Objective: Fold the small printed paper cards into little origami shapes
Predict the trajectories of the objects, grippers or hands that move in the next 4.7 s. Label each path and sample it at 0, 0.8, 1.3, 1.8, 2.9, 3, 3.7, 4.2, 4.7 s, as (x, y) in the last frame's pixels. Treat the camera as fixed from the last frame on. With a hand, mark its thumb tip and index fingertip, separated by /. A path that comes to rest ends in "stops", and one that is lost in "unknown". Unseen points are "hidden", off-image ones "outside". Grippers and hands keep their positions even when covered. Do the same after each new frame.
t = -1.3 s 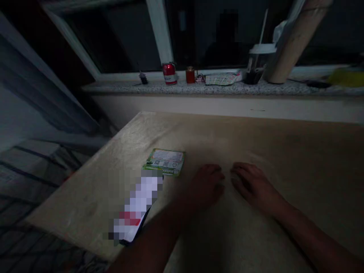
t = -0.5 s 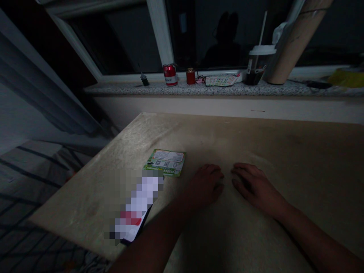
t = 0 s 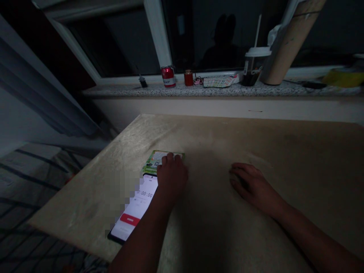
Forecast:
small printed paper card: (165, 159) (166, 158) (186, 155) (240, 178) (239, 190) stops
left hand: (183, 166)/(179, 159) (179, 162)/(178, 165) (195, 156)/(192, 160) (237, 174)/(233, 180) (230, 179)/(230, 181) (230, 179)/(230, 181) (230, 179)/(230, 181) (230, 180)/(230, 181) (227, 178)/(229, 181)
right hand: (234, 181)/(230, 173) (235, 182)/(229, 173) (233, 181)/(229, 171) (245, 171)/(236, 165) (244, 178)/(240, 176) (245, 178)/(240, 176) (243, 178)/(237, 176) (244, 178)/(238, 178) (241, 179)/(234, 181)

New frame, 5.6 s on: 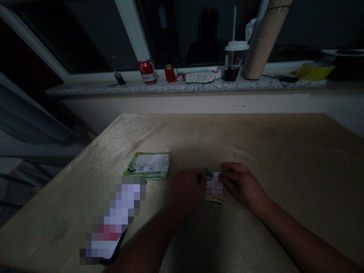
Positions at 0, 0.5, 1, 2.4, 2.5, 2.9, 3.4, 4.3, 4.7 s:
small printed paper card: (213, 187) (213, 188) (213, 189) (219, 182) stops
left hand: (205, 176)/(206, 182) (205, 176)/(206, 181) (205, 177)/(206, 182) (212, 174)/(212, 177) stops
right hand: (222, 179)/(217, 177) (222, 187)/(218, 176) (224, 205)/(219, 177) (228, 175)/(225, 178) (228, 176)/(225, 180) (228, 176)/(225, 181) (227, 177)/(229, 186) (227, 177)/(228, 184) (226, 177)/(226, 183)

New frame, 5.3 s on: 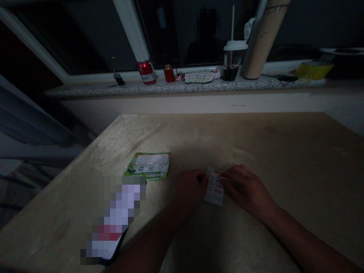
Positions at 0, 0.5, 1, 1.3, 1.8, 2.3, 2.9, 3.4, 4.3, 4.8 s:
left hand: (208, 176)/(210, 182) (207, 179)/(206, 182) (207, 178)/(206, 181) (211, 184)/(213, 184) (219, 189)/(214, 187) (224, 193)/(215, 185) (224, 198)/(216, 185) (224, 199)/(216, 186) (228, 213)/(216, 186) (228, 224)/(215, 184)
right hand: (224, 181)/(219, 178) (221, 196)/(221, 199) (229, 199)/(223, 198) (229, 199)/(224, 199) (230, 196)/(228, 201) (232, 184)/(232, 190) (225, 192)/(230, 184) (223, 174)/(222, 171) (225, 189)/(222, 184) (228, 206)/(223, 181)

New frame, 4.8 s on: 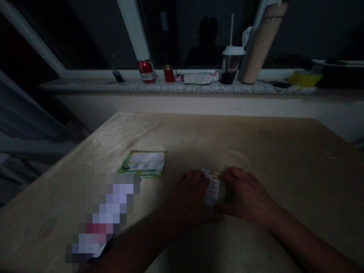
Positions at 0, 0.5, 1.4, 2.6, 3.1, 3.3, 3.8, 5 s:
small printed paper card: (210, 187) (208, 185) (218, 174) (213, 184) (213, 187) (215, 187) (215, 184) (212, 197)
left hand: (221, 222)/(210, 183) (213, 208)/(208, 179) (204, 178)/(203, 175) (207, 177)/(208, 178) (211, 182)/(212, 177) (212, 184)/(213, 177) (214, 187)/(214, 183) (218, 197)/(216, 193)
right hand: (221, 204)/(217, 180) (222, 203)/(217, 176) (228, 175)/(228, 185) (227, 185)/(221, 181) (226, 194)/(223, 186) (226, 194)/(224, 188) (228, 189)/(227, 189) (223, 199)/(221, 201)

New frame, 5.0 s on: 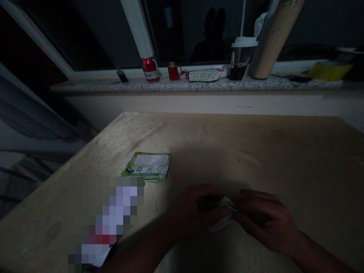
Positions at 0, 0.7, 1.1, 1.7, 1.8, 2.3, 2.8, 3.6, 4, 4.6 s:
small printed paper card: (222, 212) (227, 203) (226, 205) (226, 205) (226, 206) (226, 204) (228, 208) (231, 208) (230, 205) (226, 204)
left hand: (229, 213)/(227, 206) (224, 199)/(221, 196) (224, 200)/(220, 196) (222, 198)/(221, 197) (223, 198)/(221, 197) (220, 196)/(220, 198) (223, 204)/(222, 198) (230, 209)/(232, 209) (228, 207)/(228, 204) (223, 203)/(223, 198)
right hand: (235, 214)/(234, 218) (236, 204)/(232, 200) (236, 204)/(232, 200) (236, 204)/(232, 203) (236, 205)/(233, 204) (236, 205)/(232, 202) (238, 207)/(230, 203) (238, 211)/(229, 203) (240, 211)/(232, 203) (243, 208)/(235, 202)

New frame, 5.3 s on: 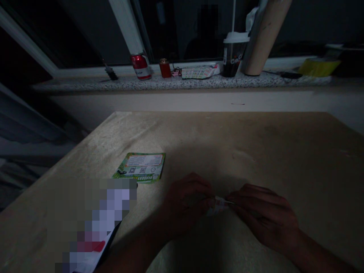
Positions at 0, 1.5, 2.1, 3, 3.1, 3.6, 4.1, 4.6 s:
small printed paper card: (218, 205) (225, 206) (220, 213) (207, 201) (206, 201) (203, 201) stops
left hand: (215, 203)/(216, 201) (222, 207)/(226, 207) (220, 201)/(219, 201) (206, 187)/(207, 191) (206, 187)/(206, 189) (201, 191)/(202, 193) (198, 192)/(200, 192) (198, 192)/(200, 191)
right hand: (235, 206)/(227, 203) (230, 209)/(224, 204) (229, 203)/(227, 208) (217, 198)/(207, 190) (217, 198)/(207, 191) (213, 196)/(208, 192) (207, 189)/(205, 190) (208, 195)/(207, 194)

